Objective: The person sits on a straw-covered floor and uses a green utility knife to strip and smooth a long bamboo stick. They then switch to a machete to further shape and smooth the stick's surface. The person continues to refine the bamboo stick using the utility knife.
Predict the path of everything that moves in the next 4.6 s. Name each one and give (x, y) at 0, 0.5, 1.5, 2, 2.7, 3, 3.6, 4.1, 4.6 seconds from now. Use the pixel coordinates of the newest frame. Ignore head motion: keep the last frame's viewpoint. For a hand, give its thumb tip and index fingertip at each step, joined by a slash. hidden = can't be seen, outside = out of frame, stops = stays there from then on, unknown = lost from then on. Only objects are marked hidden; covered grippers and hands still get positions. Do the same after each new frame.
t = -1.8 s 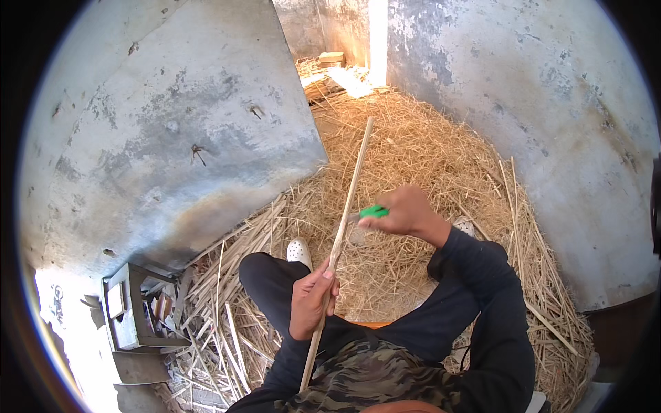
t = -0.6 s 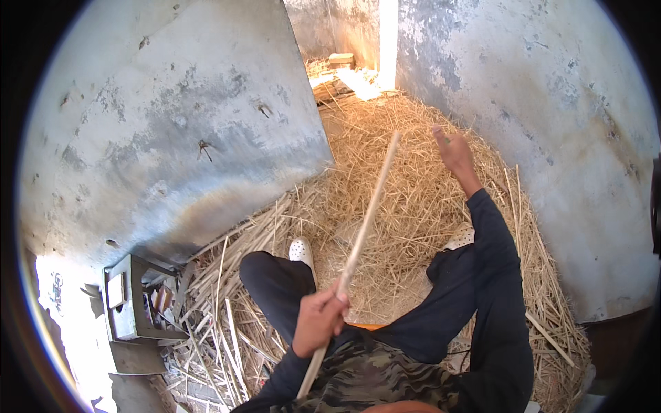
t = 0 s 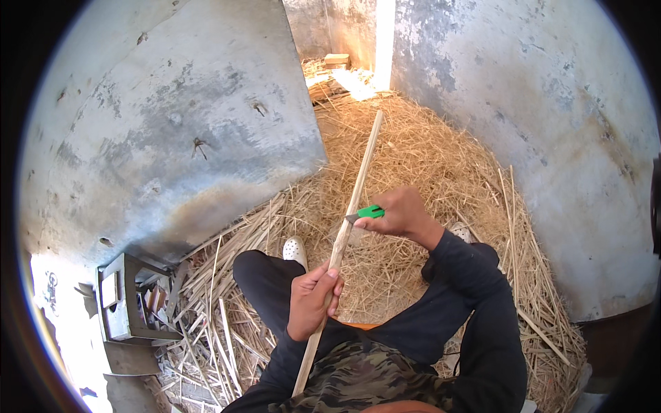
long bamboo stick: (338, 251) (346, 256) (327, 256) (332, 249) (338, 254) (335, 257) (337, 267) (337, 269) (335, 255)
green utility knife: (371, 213) (400, 149) (409, 154) (361, 211) (366, 210) (360, 217) (382, 175) (380, 179) (396, 185)
left hand: (331, 267)/(343, 256) (337, 282)/(349, 271) (319, 273)/(333, 270) (326, 269)/(335, 255) (339, 277)/(335, 255) (335, 281)/(331, 257) (336, 297)/(335, 274) (335, 301)/(337, 276) (331, 276)/(337, 258)
right hand: (355, 228)/(383, 212) (383, 153)/(407, 162) (392, 152)/(418, 169) (350, 213)/(368, 202) (355, 210)/(378, 206) (346, 230)/(374, 219) (364, 177)/(386, 192) (369, 178)/(392, 182) (379, 190)/(402, 197)

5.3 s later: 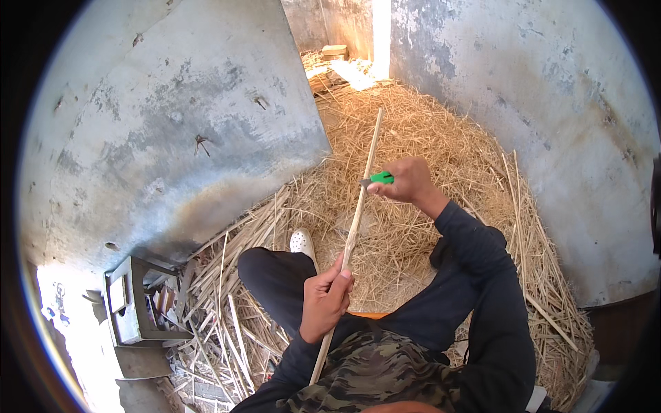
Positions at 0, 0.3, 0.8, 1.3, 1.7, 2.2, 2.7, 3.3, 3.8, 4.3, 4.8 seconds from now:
long bamboo stick: (349, 246) (356, 254) (341, 257) (346, 244) (347, 241) (346, 237) (386, 253) (342, 236) (347, 239) (367, 253) (352, 236)
green utility knife: (382, 179) (401, 143) (428, 135) (382, 185) (370, 216) (383, 180) (454, 121) (370, 207) (387, 172) (440, 121) (391, 178)
left hand: (348, 271)/(350, 253) (352, 282)/(357, 263) (333, 276)/(347, 269) (331, 257)/(352, 256) (335, 255)/(350, 255) (332, 254)/(350, 255) (351, 278)/(369, 285) (336, 254)/(351, 254) (341, 260)/(354, 260) (362, 278)/(370, 280) (349, 255)/(361, 255)
right hand: (369, 181)/(395, 180) (389, 146)/(416, 153) (414, 128)/(426, 145) (364, 204)/(391, 197) (360, 218)/(382, 205) (370, 192)/(397, 189) (441, 114)/(458, 135) (358, 223)/(376, 210) (370, 192)/(396, 186) (427, 116)/(445, 139) (374, 188)/(400, 185)

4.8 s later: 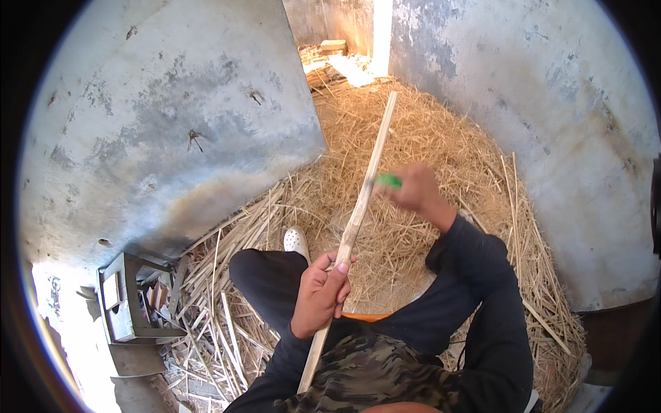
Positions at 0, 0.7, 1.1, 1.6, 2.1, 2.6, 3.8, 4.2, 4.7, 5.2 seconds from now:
long bamboo stick: (347, 243) (346, 247) (350, 253) (361, 251) (347, 237) (351, 244) (343, 252) (368, 266) (349, 252) (346, 260)
green utility knife: (388, 181) (391, 168) (404, 149) (424, 128) (421, 153) (386, 182) (373, 190) (427, 127) (387, 189) (377, 194)
left hand: (344, 262)/(355, 261) (345, 269)/(355, 268) (350, 271)/(359, 272) (359, 272)/(367, 273) (346, 251)/(354, 237) (350, 261)/(350, 236) (349, 284)/(340, 252) (361, 321)/(358, 292) (350, 287)/(341, 257) (349, 299)/(341, 271)
right hand: (371, 192)/(397, 189) (375, 180)/(394, 183) (388, 155)/(414, 160) (411, 130)/(432, 136) (412, 155)/(424, 165) (372, 183)/(398, 183) (366, 179)/(393, 186) (418, 122)/(437, 143) (374, 198)/(400, 192) (370, 195)/(394, 195)

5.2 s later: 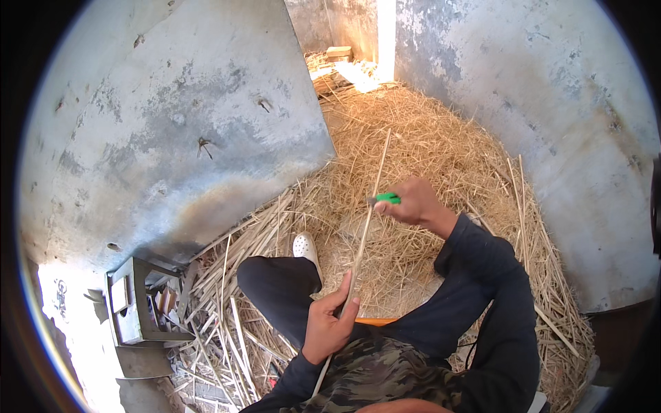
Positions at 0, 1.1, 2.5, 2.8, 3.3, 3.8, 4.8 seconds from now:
long bamboo stick: (356, 263) (360, 257) (351, 256) (353, 259) (386, 256) (360, 237) (367, 251)
green utility knife: (387, 198) (404, 156) (388, 186) (397, 177) (434, 138) (396, 199) (414, 157)
left hand: (360, 302)/(351, 274) (358, 297)/(351, 269) (348, 297)/(351, 265) (350, 301)/(354, 268) (369, 302)/(367, 272) (348, 249)/(365, 240) (355, 262)/(375, 260)
right hand: (380, 199)/(404, 199) (385, 178)/(410, 183) (376, 195)/(399, 193) (383, 179)/(406, 185) (415, 134)/(438, 155) (383, 213)/(409, 200) (371, 214)/(398, 204)

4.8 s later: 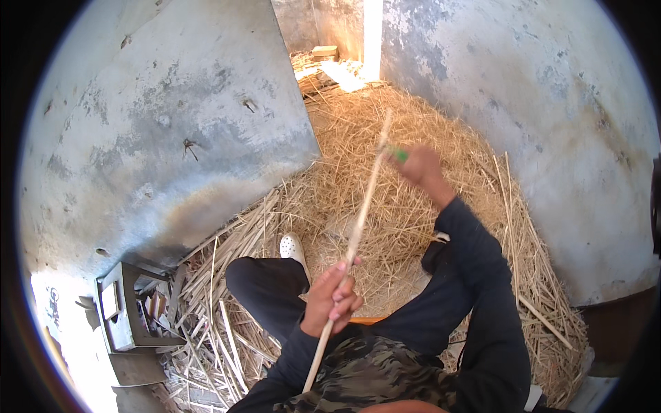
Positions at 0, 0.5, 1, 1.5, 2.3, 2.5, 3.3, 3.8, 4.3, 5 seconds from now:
long bamboo stick: (352, 250) (343, 253) (338, 261) (336, 265) (331, 248) (341, 239) (341, 238) (347, 242) (337, 237) (345, 237)
green utility knife: (399, 155) (383, 175) (376, 192) (369, 198) (420, 145) (371, 209) (372, 202) (390, 153) (379, 199) (379, 190)
left hand: (340, 262)/(360, 259) (332, 268)/(351, 264) (327, 278)/(343, 276) (324, 292)/(342, 290) (321, 271)/(337, 269) (330, 259)/(346, 257) (338, 261)/(351, 254) (343, 268)/(355, 261) (334, 264)/(344, 255) (337, 268)/(353, 261)
right hand: (355, 213)/(383, 202) (369, 183)/(394, 189) (363, 199)/(393, 201) (359, 201)/(389, 200) (402, 145)/(426, 161) (359, 223)/(385, 210) (361, 208)/(384, 201) (381, 153)/(402, 159) (371, 201)/(392, 194) (368, 196)/(391, 190)

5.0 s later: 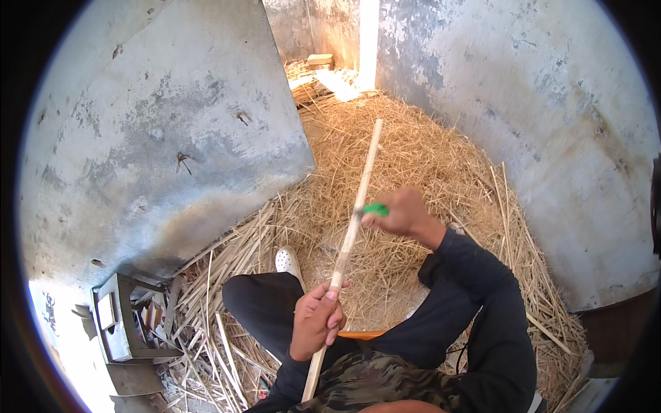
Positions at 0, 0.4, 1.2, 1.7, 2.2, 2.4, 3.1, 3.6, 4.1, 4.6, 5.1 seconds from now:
long bamboo stick: (341, 260) (373, 271) (338, 252) (374, 273) (327, 232) (336, 238) (329, 224) (290, 197) (314, 196) (321, 206) (317, 208)
green utility knife: (375, 210) (437, 132) (366, 226) (385, 200) (400, 178) (387, 179) (465, 134) hidden hidden hidden hidden
left hand: (334, 292)/(349, 284) (359, 312)/(372, 304) (334, 283)/(346, 271) (355, 310)/(368, 299) (327, 233)/(340, 224) (338, 227)/(352, 221) (324, 247)/(339, 246) (294, 216)/(310, 214) (311, 220)/(326, 220) (320, 223)/(332, 225) (317, 223)/(328, 224)
right hand: (364, 217)/(387, 209) (428, 127)/(439, 150) (356, 231)/(387, 218) (395, 152)/(416, 169) (383, 177)/(397, 195) (374, 181)/(383, 198) (451, 135)/(449, 147) (440, 301)/(442, 303) (453, 328)/(454, 333) (473, 358)/(474, 361) (460, 369)/(470, 367)

